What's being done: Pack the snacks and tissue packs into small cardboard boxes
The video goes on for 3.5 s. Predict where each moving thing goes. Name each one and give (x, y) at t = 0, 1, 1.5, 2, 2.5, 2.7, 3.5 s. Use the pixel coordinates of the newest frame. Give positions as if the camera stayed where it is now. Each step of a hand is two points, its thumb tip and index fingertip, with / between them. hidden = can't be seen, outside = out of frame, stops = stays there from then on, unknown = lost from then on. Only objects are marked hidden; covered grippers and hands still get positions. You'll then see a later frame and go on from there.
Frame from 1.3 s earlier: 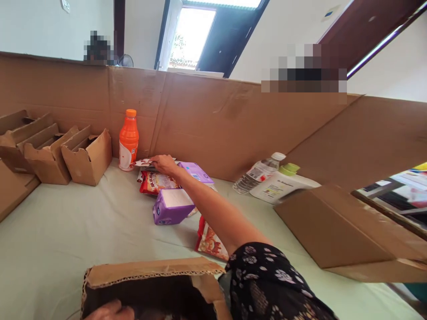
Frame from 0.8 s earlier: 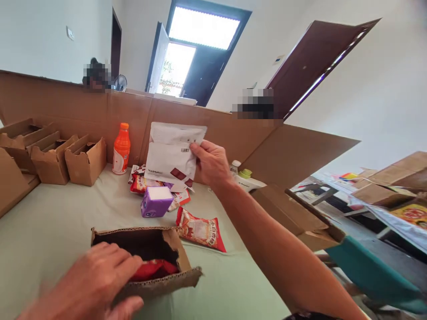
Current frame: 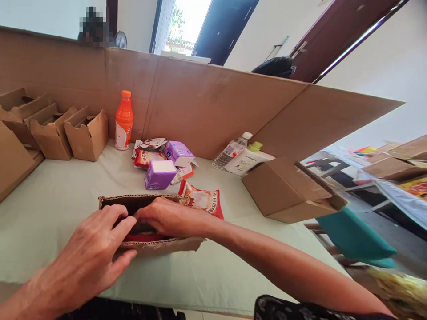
small cardboard box: (150, 227) (142, 223) (151, 244) (151, 244) (144, 246) (144, 243) (142, 216)
white Super Meal pouch: (141, 227) (150, 237) stops
white Super Meal pouch: (153, 143) (163, 132) (140, 168) (196, 159) (182, 189) (154, 227) (144, 214)
left hand: (123, 241)/(134, 225) (127, 238)/(134, 219) (130, 220)/(122, 183) (126, 222)/(125, 189) (125, 272)/(126, 260) (123, 274)/(138, 262) (125, 244)/(134, 245)
right hand: (145, 226)/(136, 233) (177, 119)/(175, 125) (191, 98)/(175, 124) (202, 187)/(201, 186) (187, 203)/(190, 216) (182, 225)/(170, 232) (154, 211)/(175, 215)

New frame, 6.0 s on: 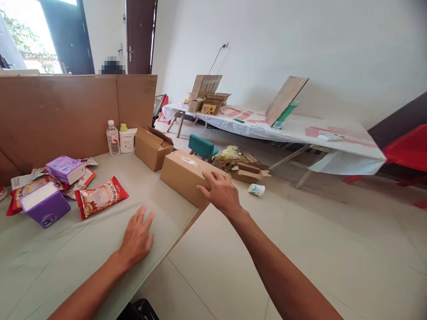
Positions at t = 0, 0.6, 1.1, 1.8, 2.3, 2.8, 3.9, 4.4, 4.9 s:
small cardboard box: (190, 176) (167, 191) stops
purple tissue pack: (45, 205) (45, 205) (45, 205) (45, 205) (45, 205) hidden outside outside hidden
red snack bag: (101, 197) (101, 197) (99, 207) (98, 219) (83, 228) stops
left hand: (147, 233)/(153, 213) outside outside outside outside unknown
right hand: (199, 185)/(202, 175) (186, 185)/(190, 172) unknown

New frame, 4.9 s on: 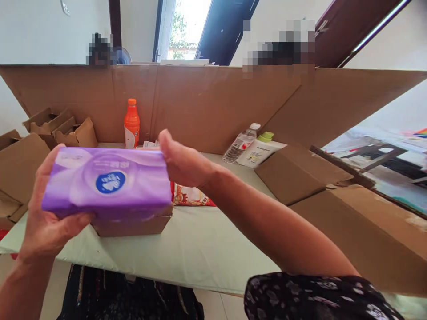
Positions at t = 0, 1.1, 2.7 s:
small cardboard box: (132, 222) (126, 211) (130, 209)
purple tissue pack: (107, 182) (138, 196) (142, 207)
left hand: (90, 202)/(64, 145) (109, 240)/(99, 235) (99, 223)/(105, 219)
right hand: (146, 138)/(119, 167) (153, 205)/(136, 173) (156, 186)/(147, 186)

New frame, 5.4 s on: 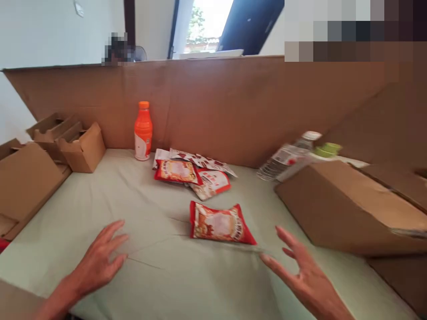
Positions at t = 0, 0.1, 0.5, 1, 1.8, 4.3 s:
small cardboard box: (83, 148) (83, 148) (84, 148) (128, 232) (142, 256) hidden
red snack bag: (220, 223) (214, 223) (205, 221) (209, 218) (223, 230) (223, 230)
red snack bag: (177, 171) (177, 171) (177, 171) (177, 171) (175, 160) hidden
white Super Meal pouch: (207, 163) (207, 163) (207, 163) (207, 163) (207, 163) (192, 160)
left hand: (119, 251)/(130, 238) (102, 205)/(105, 192) (82, 137)/(80, 138) (86, 252)/(89, 254) (87, 274)/(104, 280) unknown
right hand: (264, 251)/(272, 228) (222, 239)/(230, 215) (210, 232)/(216, 212) (223, 225)/(227, 212) (183, 164)/(179, 159) (212, 163)/(207, 164)

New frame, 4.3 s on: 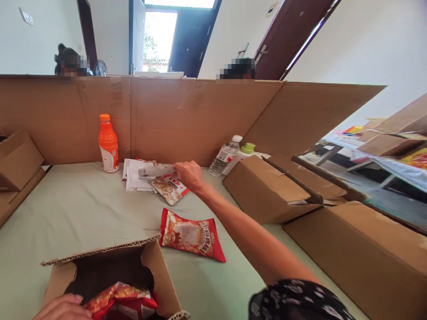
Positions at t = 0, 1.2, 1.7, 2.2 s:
white Super Meal pouch: (157, 171) (144, 209) (140, 204) (226, 177)
white Super Meal pouch: (141, 176) (159, 184) (152, 180) hidden
right hand: (174, 171)/(171, 173) (171, 193)/(165, 188) (147, 218)/(145, 212) (194, 233)/(209, 245)

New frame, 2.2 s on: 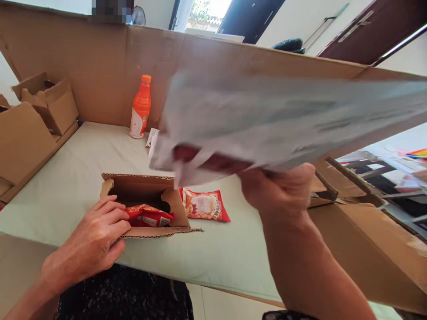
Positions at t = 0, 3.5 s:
small cardboard box: (145, 206) (185, 237)
left hand: (122, 231)/(132, 235) (117, 221)/(112, 208)
right hand: (226, 167)/(232, 180) (219, 223)/(201, 210)

